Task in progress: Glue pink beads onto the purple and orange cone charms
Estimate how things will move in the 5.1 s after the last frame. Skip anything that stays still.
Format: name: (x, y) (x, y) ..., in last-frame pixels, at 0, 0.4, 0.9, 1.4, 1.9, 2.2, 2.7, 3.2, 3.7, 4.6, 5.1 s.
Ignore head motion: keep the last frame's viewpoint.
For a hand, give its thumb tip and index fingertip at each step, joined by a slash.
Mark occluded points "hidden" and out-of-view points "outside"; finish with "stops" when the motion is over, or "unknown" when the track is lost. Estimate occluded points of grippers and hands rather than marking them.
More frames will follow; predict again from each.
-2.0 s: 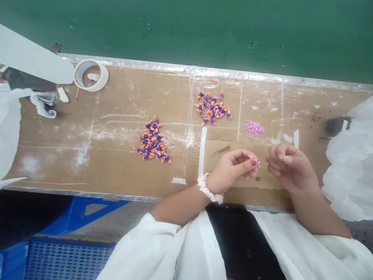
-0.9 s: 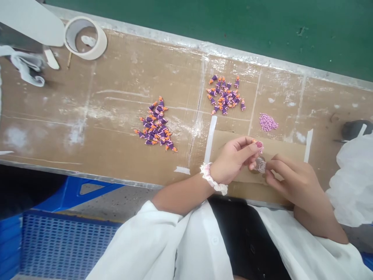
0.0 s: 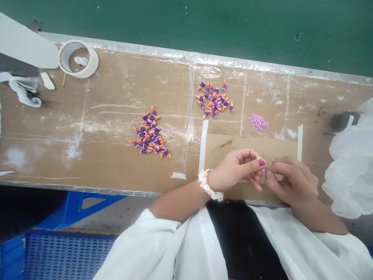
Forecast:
purple and orange cone charm: (262, 162) (261, 163) (265, 168) (265, 166) (222, 113) hidden hidden hidden hidden hidden hidden
thin glue applicator stick: (268, 167) (267, 167) (265, 152) (264, 140) (264, 131) (258, 131) (259, 131) (266, 130) (266, 138) (264, 157) (264, 159)
left hand: (271, 164)/(262, 169) (271, 163)/(261, 169) (271, 169)/(266, 172) (270, 169)/(267, 170) (225, 115)/(214, 101) (232, 126)/(227, 117) (232, 129)/(229, 121) (248, 142)/(247, 138) (246, 142)/(245, 140) (267, 162)/(262, 164) (263, 161)/(263, 164)
right hand: (267, 167)/(268, 174) (265, 167)/(266, 174) (262, 179)/(263, 182) (273, 172)/(274, 177) (268, 133)/(266, 135) (262, 134)/(259, 134) (264, 134)/(261, 135) (271, 132)/(266, 132) (271, 135)/(261, 137) (267, 161)/(266, 165) (265, 161)/(266, 163)

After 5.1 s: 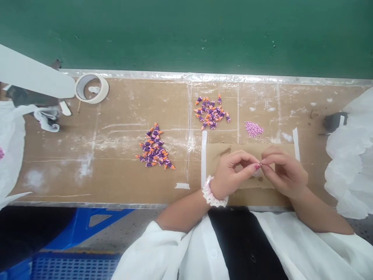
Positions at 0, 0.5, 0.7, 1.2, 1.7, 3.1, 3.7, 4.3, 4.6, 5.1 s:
purple and orange cone charm: hidden hidden hidden hidden hidden (186, 156) (261, 163) (260, 168) stops
thin glue applicator stick: (261, 163) (260, 164) hidden hidden hidden hidden (270, 164) (265, 170) (263, 170) (263, 172)
left hand: (260, 166)/(260, 168) (258, 167)/(260, 171) (257, 166)/(258, 171) (250, 158)/(253, 158) (250, 156)/(251, 157) (183, 158)/(184, 159) (265, 163)/(256, 165) (267, 169)/(258, 168) (267, 170)/(258, 171) (267, 169)/(257, 171)
right hand: (262, 165)/(262, 167) (262, 165)/(264, 169) (261, 165)/(264, 170) (263, 170)/(266, 178) (259, 171)/(260, 177) (262, 172)/(265, 174) (271, 164)/(275, 172) (267, 170)/(270, 178) stops

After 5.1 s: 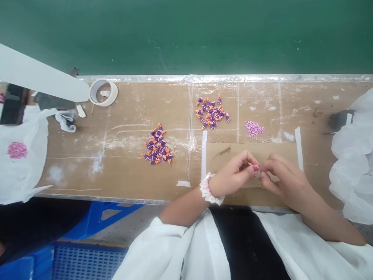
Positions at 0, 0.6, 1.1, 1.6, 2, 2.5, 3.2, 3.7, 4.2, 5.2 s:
purple and orange cone charm: (256, 168) (256, 170) (219, 121) hidden hidden hidden hidden hidden hidden hidden
thin glue applicator stick: (261, 171) (260, 172) (264, 137) (259, 132) (262, 155) (262, 156) hidden hidden hidden (265, 168)
pink bead: hidden hidden hidden hidden (260, 156) (261, 157) (267, 162) (267, 162) (266, 164) hidden
left hand: (264, 168)/(255, 171) (264, 171)/(254, 171) (222, 126)/(221, 122) (234, 141)/(236, 135) (261, 157)/(256, 160) (262, 157)/(257, 163) (266, 163)/(265, 167) (267, 163)/(264, 169) (263, 166)/(266, 169) (167, 136)/(168, 138)
right hand: (264, 170)/(265, 178) (265, 172)/(265, 179) (270, 141)/(266, 143) (262, 135)/(259, 140) (264, 154)/(262, 159) (264, 160)/(264, 160) (268, 163)/(272, 168) (268, 163)/(272, 168) (267, 164)/(269, 169) (267, 170)/(270, 174)

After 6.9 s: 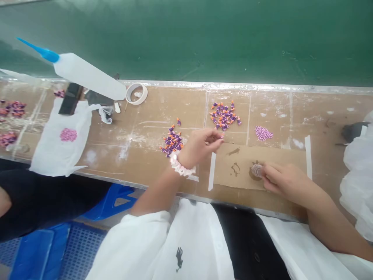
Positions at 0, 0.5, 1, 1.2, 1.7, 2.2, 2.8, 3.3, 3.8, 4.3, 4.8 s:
purple and orange cone charm: (222, 137) (244, 146) (258, 163) (260, 168) (260, 170) (259, 171) hidden hidden hidden hidden hidden
thin glue applicator stick: (262, 171) (259, 171) (272, 170) (270, 172) (266, 173) (263, 174) (274, 144) (268, 139) (269, 141) (266, 157) (266, 162)
left hand: (223, 141)/(220, 142) (248, 147)/(244, 153) (260, 163)/(257, 166) (262, 165)/(257, 169) (262, 168)/(258, 171) (262, 169)/(256, 171) (237, 133)/(237, 127) (234, 136)/(233, 127) (237, 137)/(235, 133) (264, 159)/(265, 161) (264, 162)/(264, 166)
right hand: (266, 174)/(268, 180) (266, 173)/(268, 181) (274, 172)/(275, 175) (272, 172)/(272, 176) (268, 172)/(268, 178) (264, 174)/(263, 179) (278, 148)/(276, 148) (272, 141)/(268, 142) (274, 142)/(271, 145) (270, 158)/(268, 160) (268, 165)/(267, 164)

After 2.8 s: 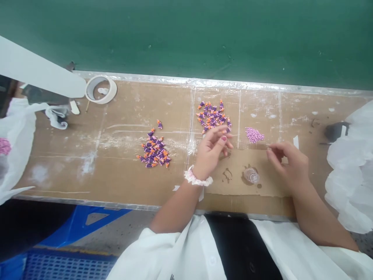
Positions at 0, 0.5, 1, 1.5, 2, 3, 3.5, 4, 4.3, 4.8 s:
purple and orange cone charm: (160, 124) (160, 124) (160, 124) (160, 124) (160, 124) (160, 124) (160, 124) (160, 124) (158, 125) (178, 122)
thin glue applicator stick: (266, 147) (259, 141) (260, 143) (260, 163) (260, 169) hidden hidden hidden hidden (264, 179)
left hand: (229, 138)/(228, 131) (226, 141)/(223, 131) (228, 142)/(226, 137) (258, 166)/(258, 167) (258, 170)/(259, 173) (222, 141)/(224, 145) (221, 140)/(223, 144) (185, 144)/(186, 140) (163, 128)/(160, 132) (183, 127)/(182, 131)
right hand: (270, 152)/(268, 151) (263, 143)/(260, 144) (265, 144)/(262, 147) (264, 164)/(262, 166) (262, 171)/(262, 172) (260, 178)/(262, 185) (259, 179)/(262, 185) unknown

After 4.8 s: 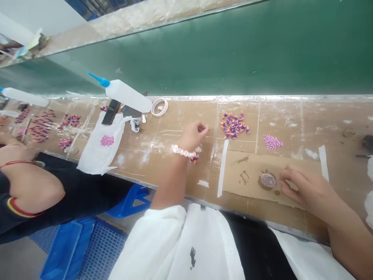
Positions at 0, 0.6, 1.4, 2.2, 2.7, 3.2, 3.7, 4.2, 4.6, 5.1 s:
purple and orange cone charm: (206, 128) (275, 169) (273, 169) (272, 168) (246, 128) hidden hidden hidden hidden hidden
thin glue applicator stick: (279, 180) (282, 177) (280, 177) (287, 173) (282, 145) (281, 147) (281, 146) (288, 143) (282, 144) (279, 169)
left hand: (209, 132)/(208, 134) (279, 169)/(273, 176) (282, 171)/(270, 177) (277, 168)/(270, 172) (241, 132)/(236, 121) (249, 144)/(249, 139) (249, 146)/(249, 143) (252, 147)/(252, 145) (253, 148)/(253, 145) (274, 171)/(276, 174)
right hand: (284, 179)/(284, 184) (285, 177)/(288, 185) (281, 177)/(283, 183) (288, 176)/(287, 175) (288, 152)/(284, 149) (287, 150)/(284, 151) (284, 148)/(283, 150) (292, 145)/(290, 145) (286, 145)/(284, 148) (283, 170)/(280, 171)

